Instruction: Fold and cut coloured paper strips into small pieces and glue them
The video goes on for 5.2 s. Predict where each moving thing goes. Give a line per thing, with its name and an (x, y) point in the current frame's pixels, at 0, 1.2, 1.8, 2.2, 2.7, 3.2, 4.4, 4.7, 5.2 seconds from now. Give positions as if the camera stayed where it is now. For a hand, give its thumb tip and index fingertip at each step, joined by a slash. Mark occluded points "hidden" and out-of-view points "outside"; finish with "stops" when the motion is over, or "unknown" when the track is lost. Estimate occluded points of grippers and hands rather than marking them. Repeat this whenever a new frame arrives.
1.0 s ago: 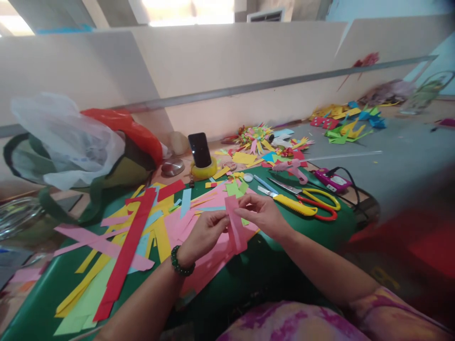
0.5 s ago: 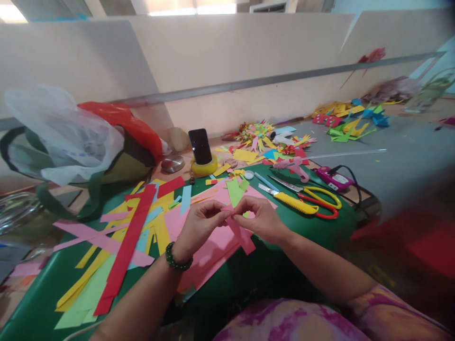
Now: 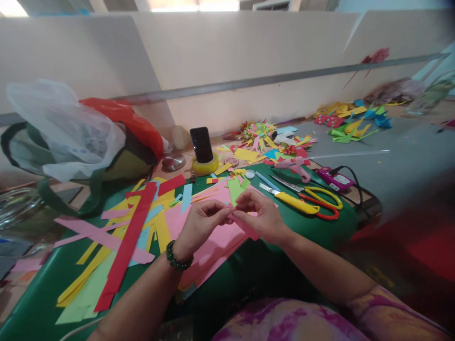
pink paper strip: (242, 223) (222, 200) (206, 198) (195, 195) (200, 201) (211, 204) (218, 202) (227, 210) (225, 209)
yellow utility knife: (292, 201) (292, 201) (292, 201) (293, 199) (271, 217) (264, 223) (287, 202) stops
left hand: (237, 208)/(232, 216) (202, 186)/(197, 193) (228, 202)/(224, 214) (219, 199)/(218, 204) (224, 204)/(222, 212) (230, 210)/(229, 219) (228, 210)/(209, 220) (232, 203)/(230, 220) (225, 197)/(224, 197)
right hand: (230, 212)/(239, 207) (238, 218)/(247, 218) (243, 211)/(246, 209) (290, 199)/(290, 201) (282, 217)/(268, 216) (266, 222)/(256, 224) (241, 226)/(232, 229) (238, 238)/(225, 240) (239, 237)/(229, 236)

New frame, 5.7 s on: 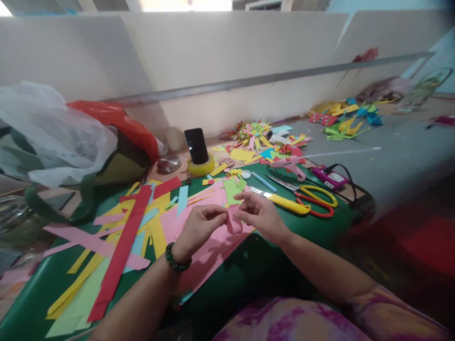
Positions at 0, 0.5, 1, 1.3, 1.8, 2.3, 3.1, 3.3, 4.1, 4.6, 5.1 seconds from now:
pink paper strip: (233, 220) (233, 224) (230, 219) (230, 220) (231, 218) (230, 218) (219, 208) (216, 205) (220, 213) (187, 223) (206, 217)
yellow utility knife: (282, 202) (282, 202) (282, 202) (282, 202) (282, 202) (282, 202) (281, 200) (283, 199) (258, 219) (286, 192) (280, 199)
right hand: (230, 215)/(234, 203) (230, 213)/(232, 215) (229, 214)/(232, 203) (228, 216)/(231, 204) (228, 215)/(231, 200) (228, 214)/(231, 200) (279, 204)/(282, 195) (285, 202)/(281, 202) (264, 217)/(257, 215) (287, 193)/(284, 186) (274, 201)/(271, 196)

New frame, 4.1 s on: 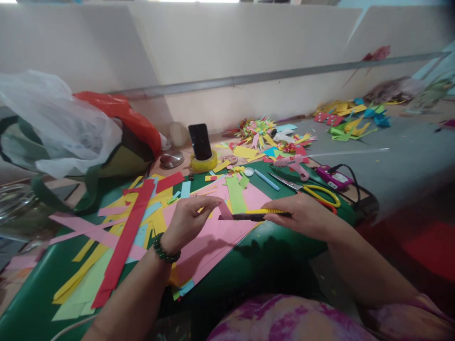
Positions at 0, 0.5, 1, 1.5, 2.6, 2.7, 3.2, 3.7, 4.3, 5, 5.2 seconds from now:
pink paper strip: (223, 208) (190, 217) (209, 212) (220, 200) (236, 210) (235, 211) (238, 212) (237, 211) (235, 212) (220, 204) (222, 205)
yellow utility knife: (262, 215) (289, 190) (282, 197) (291, 198) (291, 198) (291, 198) (291, 198) (291, 198) (291, 198) (285, 195) (283, 193)
left hand: (216, 203)/(223, 205) (192, 205)/(191, 212) (221, 210)/(209, 210) (226, 204)/(219, 207) (238, 212)/(234, 211) (237, 209)/(232, 209) (237, 208)/(237, 214) (234, 210)/(237, 221) (234, 208)/(235, 222) (210, 202)/(216, 204) (207, 202)/(217, 204)
right hand: (267, 214)/(260, 212) (291, 192)/(287, 185) (277, 199)/(273, 194) (245, 213)/(230, 212) (237, 209)/(243, 210) (237, 211)/(241, 211) (239, 207)/(241, 202) (239, 206)/(242, 202) (238, 208)/(240, 203) (284, 198)/(283, 194) (288, 196)/(281, 197)

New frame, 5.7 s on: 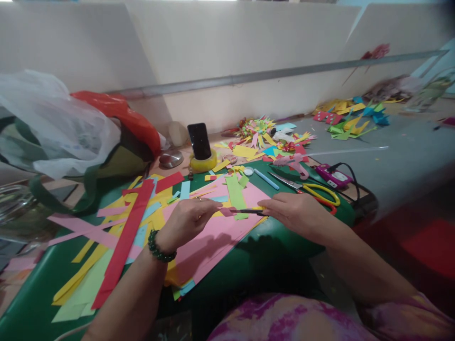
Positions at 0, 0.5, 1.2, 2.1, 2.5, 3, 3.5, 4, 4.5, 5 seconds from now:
pink paper strip: (225, 210) (196, 208) hidden (182, 220) (187, 218) (164, 194) (156, 193) (174, 212) stops
yellow utility knife: (262, 210) (271, 200) (284, 193) (286, 199) (286, 198) (287, 197) (293, 201) stops
red paper strip: (127, 238) (127, 238) (127, 238) (127, 238) (127, 238) (127, 238) (127, 238) (127, 238) (138, 207) (119, 194)
left hand: (216, 207)/(223, 210) (188, 201)/(187, 211) (200, 220)/(182, 213) (145, 198)/(139, 208) (190, 228)/(181, 221) (168, 207)/(166, 204) (157, 203)/(151, 201) (171, 212)/(158, 214) (146, 209)/(146, 207) (123, 187)/(128, 194)
right hand: (264, 210)/(260, 210) (277, 201)/(270, 199) (282, 194)/(281, 193) (277, 192)/(277, 194) (275, 193)/(277, 193) (276, 194)/(275, 194) (210, 206)/(209, 208) (193, 228)/(201, 223) (194, 224)/(204, 219) (193, 213)/(202, 211)

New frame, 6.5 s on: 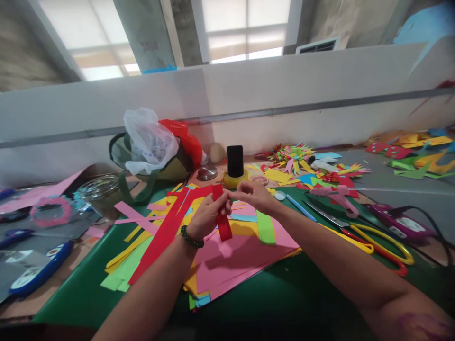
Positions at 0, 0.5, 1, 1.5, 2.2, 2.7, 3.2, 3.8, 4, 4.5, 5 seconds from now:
red paper strip: (222, 214) (230, 219) (222, 220) (213, 220) (226, 223) (226, 223) (226, 223) (228, 224) (228, 224) (229, 223) (225, 216)
left hand: (232, 192)/(232, 201) (240, 198)/(243, 204) (242, 198)/(245, 208) (240, 197)/(243, 208) (248, 205)/(251, 219) (248, 206)/(252, 219) (249, 207)/(252, 221) (250, 207)/(252, 221) (250, 207)/(251, 221) (251, 207)/(252, 221) (242, 198)/(245, 208)
right hand: (226, 199)/(238, 200) (231, 195)/(231, 195) (229, 165)/(246, 152) (229, 166)/(246, 150) (235, 167)/(238, 164) (232, 164)/(238, 162) (231, 158)/(240, 161) (239, 165)/(240, 162) (239, 165)/(240, 162) (244, 170)/(245, 160) (244, 163)/(242, 165)

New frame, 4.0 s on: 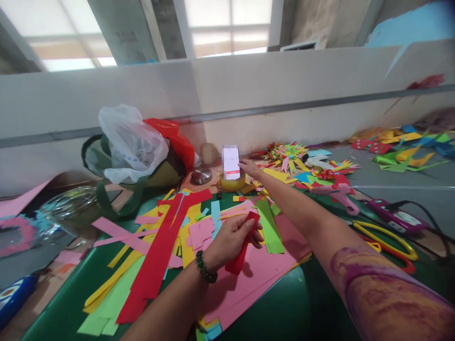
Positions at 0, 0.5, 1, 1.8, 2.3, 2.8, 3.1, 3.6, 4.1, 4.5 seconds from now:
red paper strip: (242, 243) (243, 243) (238, 233) (241, 239) stops
left hand: (261, 216)/(260, 230) (262, 216)/(261, 230) (251, 207)/(252, 217) (256, 210)/(257, 222) (258, 211)/(258, 224) (259, 212)/(259, 226) stops
right hand: (235, 166)/(235, 163) (241, 171)/(241, 161) (243, 164)/(240, 167) (236, 173)/(237, 170) (236, 166)/(239, 169) (236, 170)/(239, 170) (238, 169)/(239, 169) (238, 159)/(238, 164) (234, 151)/(238, 157) (233, 150)/(237, 157)

